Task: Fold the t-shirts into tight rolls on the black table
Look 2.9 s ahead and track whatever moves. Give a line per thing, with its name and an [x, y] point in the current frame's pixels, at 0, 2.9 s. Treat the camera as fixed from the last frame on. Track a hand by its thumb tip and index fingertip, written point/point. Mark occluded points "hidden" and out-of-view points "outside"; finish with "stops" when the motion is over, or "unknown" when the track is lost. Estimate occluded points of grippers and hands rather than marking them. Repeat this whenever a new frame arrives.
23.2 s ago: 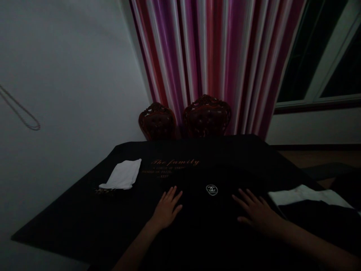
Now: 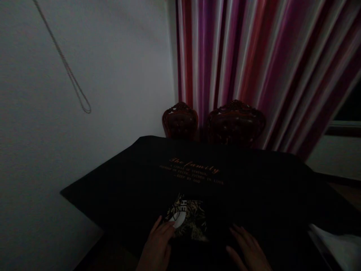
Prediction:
black North Face graphic t-shirt: [195, 222] [239, 214]
left hand: [165, 247]/[180, 236] [163, 127]/[160, 122]
right hand: [229, 250]/[227, 235] [278, 132]/[289, 134]

